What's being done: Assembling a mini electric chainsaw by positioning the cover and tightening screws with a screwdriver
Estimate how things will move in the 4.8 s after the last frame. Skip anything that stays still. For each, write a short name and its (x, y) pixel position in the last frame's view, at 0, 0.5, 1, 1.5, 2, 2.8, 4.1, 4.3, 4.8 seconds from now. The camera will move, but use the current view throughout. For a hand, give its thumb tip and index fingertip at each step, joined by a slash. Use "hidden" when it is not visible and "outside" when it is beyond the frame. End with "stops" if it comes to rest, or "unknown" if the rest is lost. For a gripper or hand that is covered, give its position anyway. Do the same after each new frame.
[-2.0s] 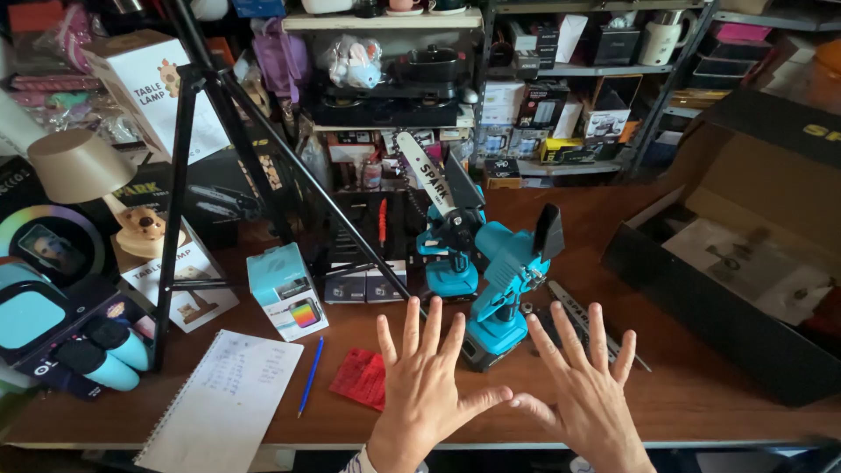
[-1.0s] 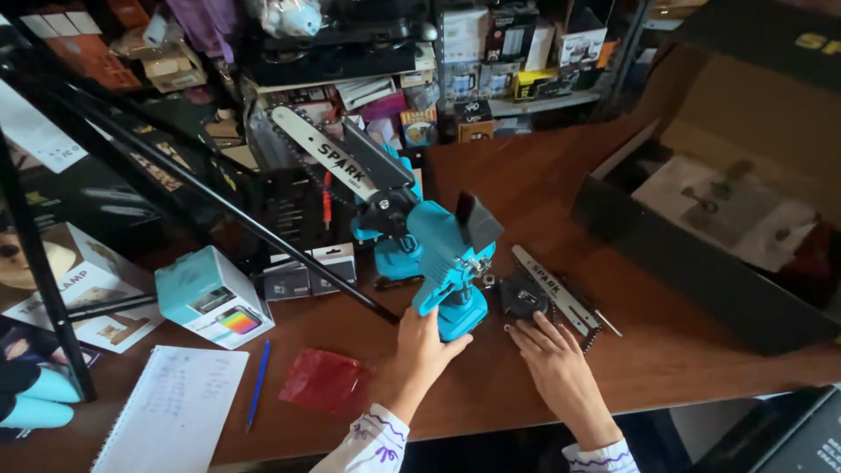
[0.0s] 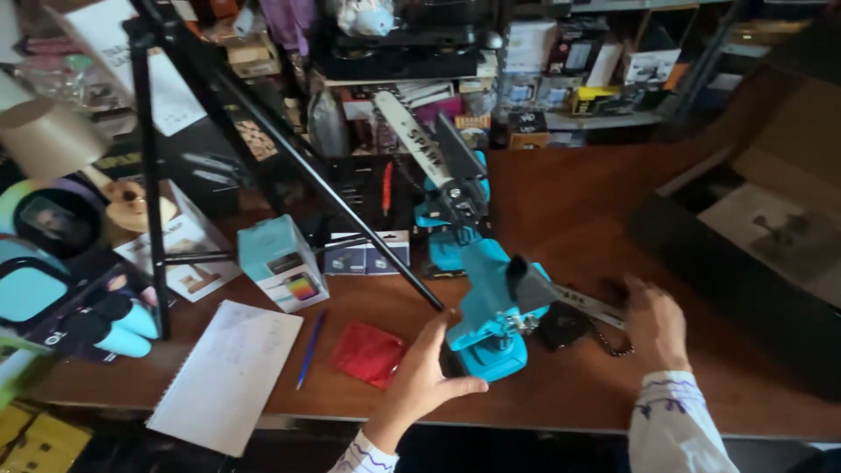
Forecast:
teal mini chainsaw body without bar: (494, 307) (486, 304) (502, 294) (502, 291) (503, 289) (503, 291) (501, 295) stops
black-handled screwdriver: (623, 294) (680, 362) (592, 365) (606, 369) (606, 373) (612, 359) (556, 348) (556, 349) (559, 339)
left hand: (485, 384)/(453, 310) (497, 341)/(478, 281) (506, 323)/(498, 281) (520, 312)/(513, 283) (521, 312)/(512, 280) (520, 313)/(507, 307) (512, 319)/(496, 314) (506, 323)/(495, 315) (494, 321)/(493, 312)
right hand: (638, 306)/(626, 276) (664, 360)/(691, 353) (586, 370)/(656, 396) (601, 381)/(676, 416) (605, 379)/(679, 418) (614, 373)/(648, 348) (528, 329)/(526, 327) (526, 328)/(526, 329) (519, 318)/(525, 331)

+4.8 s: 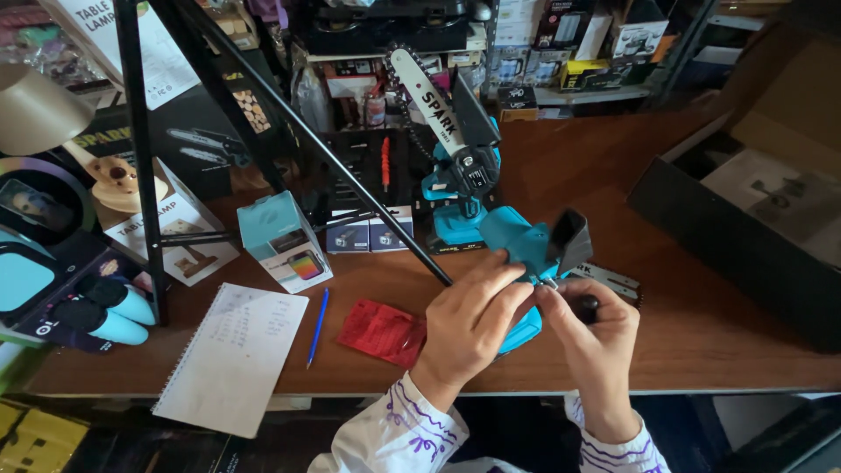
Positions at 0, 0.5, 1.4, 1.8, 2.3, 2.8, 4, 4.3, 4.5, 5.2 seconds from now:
left hand: (526, 291)/(525, 283) (529, 294)/(523, 271) (527, 290)/(527, 269) (526, 290)/(516, 264) (528, 292)/(517, 265) (531, 297)/(509, 259) (540, 291)/(512, 263) (538, 290)/(512, 263) (535, 294)/(506, 260) (530, 288)/(501, 252)
right hand: (543, 289)/(550, 302) (545, 289)/(550, 299) (544, 289)/(549, 303) (543, 294)/(547, 298) (544, 288)/(547, 301) (552, 296)/(550, 306) (561, 280)/(563, 292) (561, 281)/(563, 293) (550, 279)/(558, 285) (539, 278)/(548, 287)

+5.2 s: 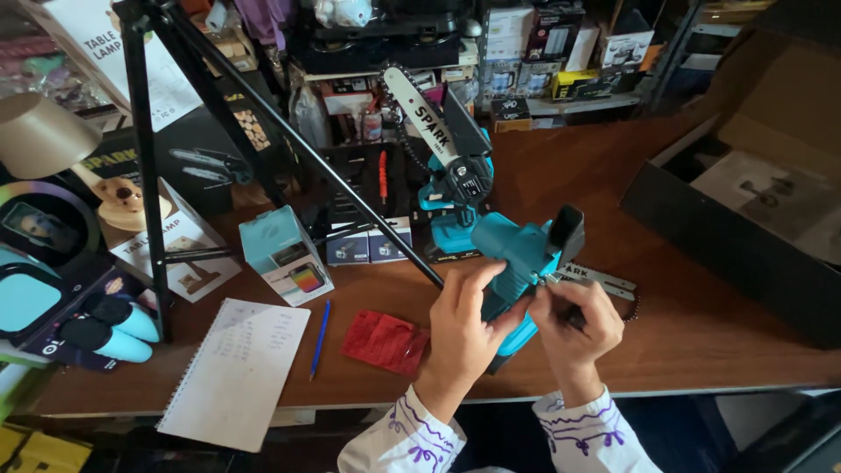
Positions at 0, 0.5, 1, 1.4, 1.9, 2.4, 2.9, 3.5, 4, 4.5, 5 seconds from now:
teal mini chainsaw body without bar: (522, 268) (521, 270) (541, 275) (554, 273) (557, 269) (557, 269) (553, 271) (554, 272) (548, 274) (546, 274) (530, 274)
black-handled screwdriver: (572, 315) (637, 336) (612, 344) (619, 352) (618, 345) (613, 338) (606, 334) (595, 324) (593, 327) (578, 327) (587, 321)
left hand: (531, 291)/(502, 256) (534, 296)/(499, 263) (558, 289)/(549, 285) (553, 277)/(556, 279) (548, 277)/(551, 276) (551, 276)/(553, 277) (544, 278)/(549, 281) (550, 281)/(552, 284) (550, 280)/(550, 285) (558, 283)/(551, 278) (539, 286)/(518, 263)
right hand: (540, 281)/(550, 290) (631, 323)/(611, 322) (577, 310)/(578, 306) (582, 321)/(581, 318) (581, 319)/(580, 315) (574, 311)/(573, 304) (566, 309)/(567, 299) (561, 303)/(552, 281) (561, 304)/(550, 282) (553, 300)/(552, 282) (553, 292)/(553, 285)

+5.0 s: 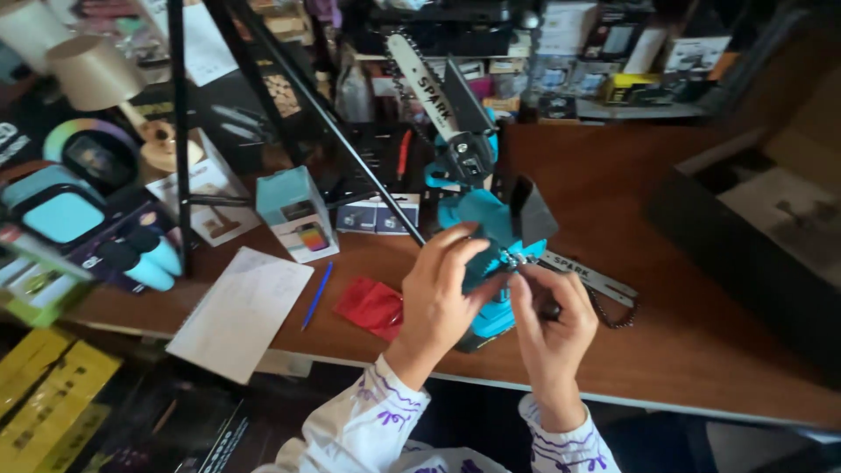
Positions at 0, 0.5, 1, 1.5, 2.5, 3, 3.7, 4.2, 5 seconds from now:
teal mini chainsaw body without bar: (497, 255) (497, 257) (502, 254) (498, 252) (515, 265) (520, 260) (520, 259) (512, 272) (512, 272)
black-handled screwdriver: (549, 310) (552, 296) (553, 309) (556, 308) (610, 308) (569, 270) (562, 260) (532, 240) (530, 237)
left hand: (506, 269)/(484, 241) (499, 279)/(474, 245) (499, 277)/(474, 243) (498, 278)/(472, 245) (518, 285)/(509, 209) (525, 276)/(511, 207) (526, 280)/(509, 206) (517, 277)/(526, 225) (546, 253)/(513, 229)
right hand: (519, 277)/(522, 271) (521, 265)/(519, 284) (530, 275)/(522, 274) (535, 284)/(523, 273) (604, 321)/(655, 307) (570, 275)/(600, 259) (559, 267)/(579, 236) (539, 264)/(554, 243) (540, 262)/(540, 227)

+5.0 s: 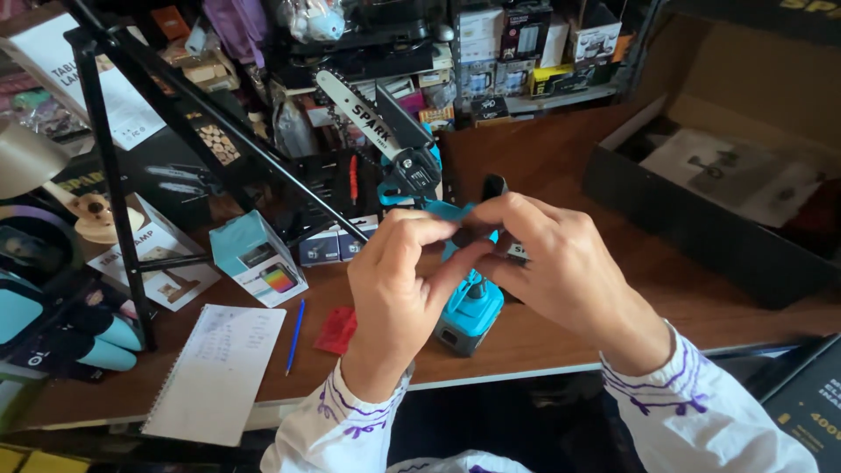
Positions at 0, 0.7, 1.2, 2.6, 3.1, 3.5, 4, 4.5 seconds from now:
black-handled screwdriver: (469, 234) (455, 241) (466, 235) (465, 230) (469, 236) (461, 244) (454, 250) (442, 246)
left hand: (485, 245)/(450, 231) (484, 249)/(444, 229) (464, 247)/(465, 218) (475, 244)/(457, 212) (476, 245)/(476, 215) (475, 251)/(463, 225) (468, 260)/(448, 234) (468, 256)/(429, 236)
right hand: (485, 255)/(477, 223) (476, 263)/(471, 231) (478, 253)/(473, 226) (478, 258)/(471, 227) (487, 253)/(473, 231) (517, 266)/(518, 263) (494, 262)/(495, 271) (490, 263)/(492, 265)

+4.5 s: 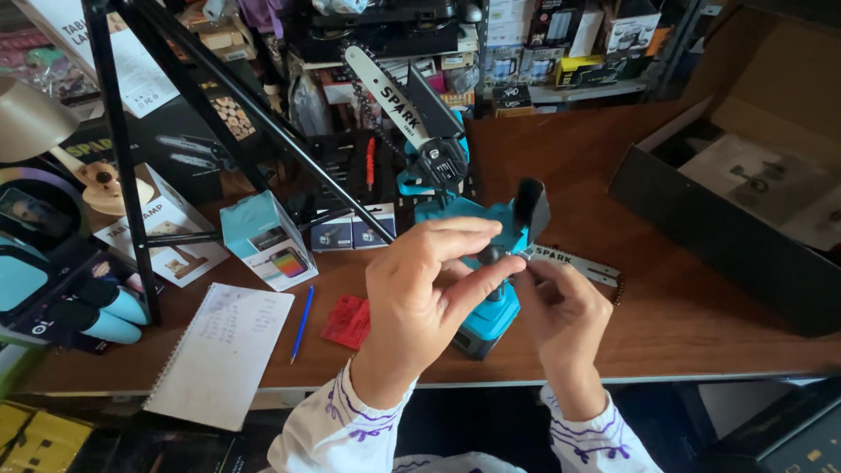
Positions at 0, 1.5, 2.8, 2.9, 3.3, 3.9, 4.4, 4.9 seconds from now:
black-handled screwdriver: (489, 255) (477, 232) (466, 235) (470, 233) (477, 231) (473, 244) (472, 234) (475, 241)
left hand: (516, 268)/(477, 244) (517, 248)/(492, 218) (501, 246)/(485, 209) (492, 239)/(488, 217) (477, 246)/(492, 222) (506, 249)/(465, 235) (503, 251)/(473, 209) (498, 257)/(477, 233)

